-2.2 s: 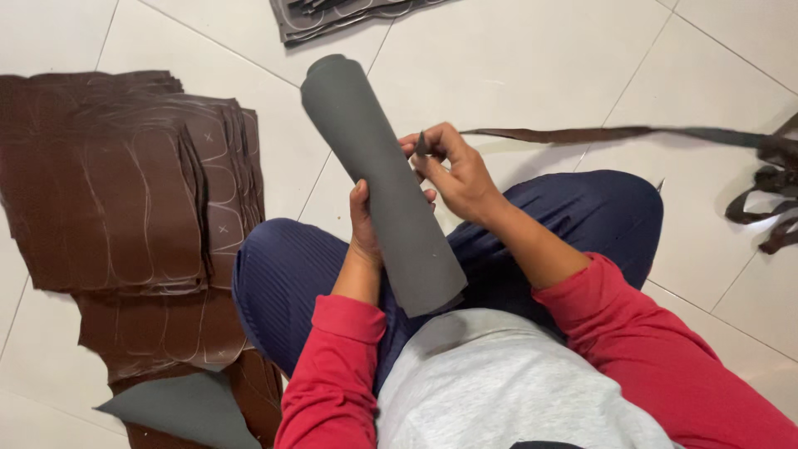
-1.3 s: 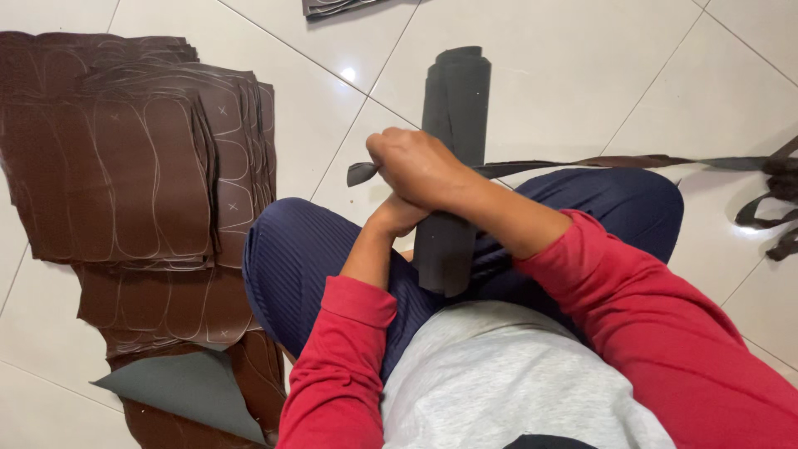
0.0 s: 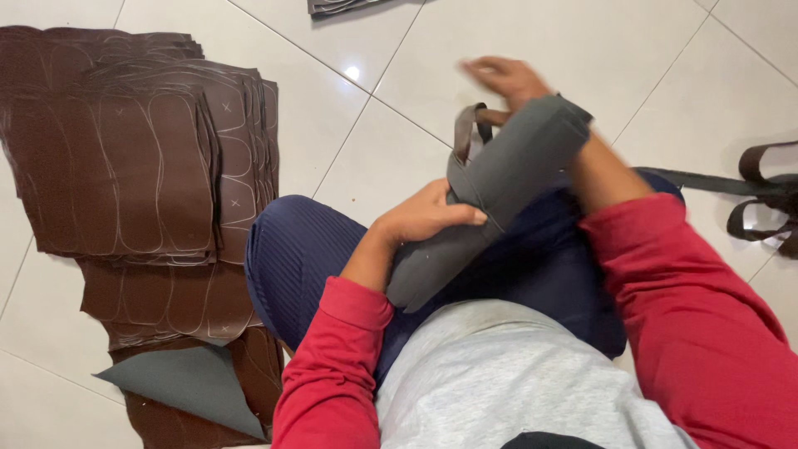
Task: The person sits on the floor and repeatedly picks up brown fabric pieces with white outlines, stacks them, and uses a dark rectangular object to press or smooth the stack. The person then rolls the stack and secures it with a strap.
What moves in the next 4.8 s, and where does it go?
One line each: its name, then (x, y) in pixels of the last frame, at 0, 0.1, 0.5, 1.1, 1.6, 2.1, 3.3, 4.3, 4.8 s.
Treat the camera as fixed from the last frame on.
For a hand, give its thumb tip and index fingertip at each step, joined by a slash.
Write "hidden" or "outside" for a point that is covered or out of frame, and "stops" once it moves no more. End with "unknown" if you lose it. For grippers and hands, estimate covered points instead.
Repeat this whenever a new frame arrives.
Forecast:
rolled grey-backed fabric bundle: (489, 200) (474, 196) (439, 156) (376, 145) (370, 146) (355, 136) (385, 125) (437, 147) (437, 152)
long brown and grey strap: (667, 178) (589, 167) (627, 173) (584, 167) (578, 166) (570, 157) (599, 154) stops
red-handled scissors: hidden hidden hidden (720, 319) (469, 233) (433, 143) (508, 110) (520, 108) (520, 108)
short grey tie strip: hidden hidden hidden hidden hidden hidden (371, 124) (439, 126) (438, 139)
left hand: (477, 218)/(486, 197) (469, 207)/(475, 194) (421, 160)/(456, 159) (352, 143)/(412, 108) (345, 145)/(404, 107) (328, 141)/(380, 100) (383, 126)/(393, 118) (434, 150)/(435, 116) (443, 156)/(444, 123)
right hand: (485, 111)/(467, 75) (559, 111)/(557, 79) (648, 264)/(653, 261) (664, 331)/(667, 315) (504, 231)/(441, 268) (483, 136)/(419, 197) (493, 131)/(521, 131) (453, 167)/(435, 150) (450, 144)/(449, 121)

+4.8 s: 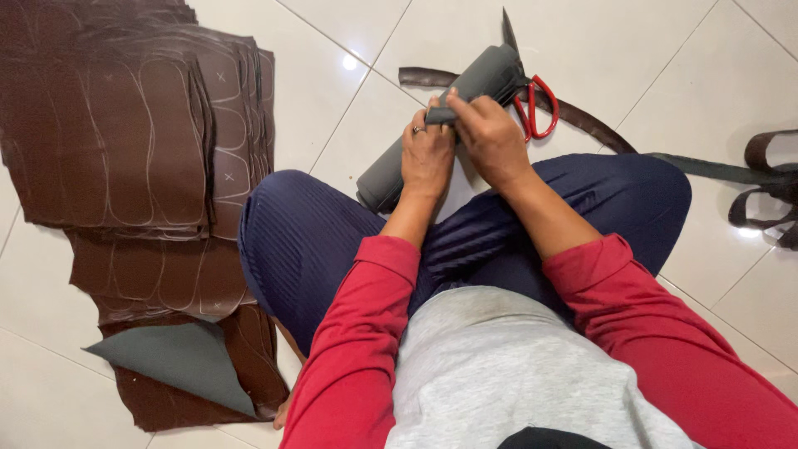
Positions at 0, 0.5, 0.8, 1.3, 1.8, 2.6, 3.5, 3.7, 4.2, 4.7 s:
short grey tie strip: (440, 116) (442, 117) (446, 121) (443, 117) (437, 129) (419, 123) (437, 120) (439, 119) (444, 120) (436, 124)
left hand: (445, 135)/(447, 100) (455, 151)/(450, 93) (462, 145)/(453, 127) (432, 109)/(425, 116) (409, 104)/(406, 107) (410, 101)/(397, 106) (434, 131)/(433, 125) stops
right hand: (452, 119)/(452, 95) (452, 121)/(456, 120) (457, 118)/(456, 132) (454, 128)/(451, 120) (462, 143)/(465, 133) (441, 135)/(447, 139) (448, 138)/(444, 134) (461, 148)/(453, 129) (450, 110)/(454, 98) (444, 133)/(443, 123)

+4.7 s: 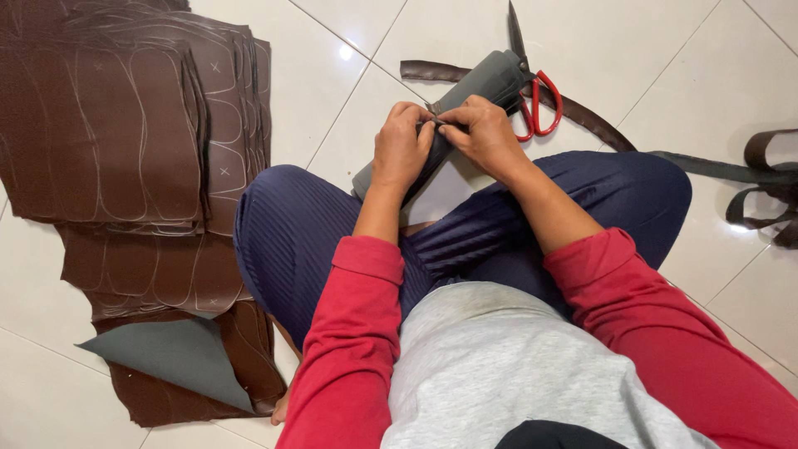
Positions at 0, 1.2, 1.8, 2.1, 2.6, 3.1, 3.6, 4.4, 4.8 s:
rolled grey-backed fabric bundle: (439, 128) (446, 128) (443, 96) (397, 48) (376, 118) outside outside stops
short grey tie strip: (435, 118) (446, 131) (434, 103) (412, 84) (376, 119) hidden hidden hidden hidden
left hand: (430, 123)/(427, 119) (431, 144)/(426, 140) (448, 129)/(416, 92) (407, 98)/(390, 59) (289, 82)/(296, 75) (428, 111)/(391, 73) (425, 111)/(400, 74) (426, 119)/(401, 83) (426, 119)/(401, 83)
right hand: (444, 128)/(442, 117) (473, 114)/(472, 104) (472, 133)/(484, 100) (438, 167)/(456, 78) (444, 181)/(431, 106) (705, 31)/outside (656, 14)/outside outside outside

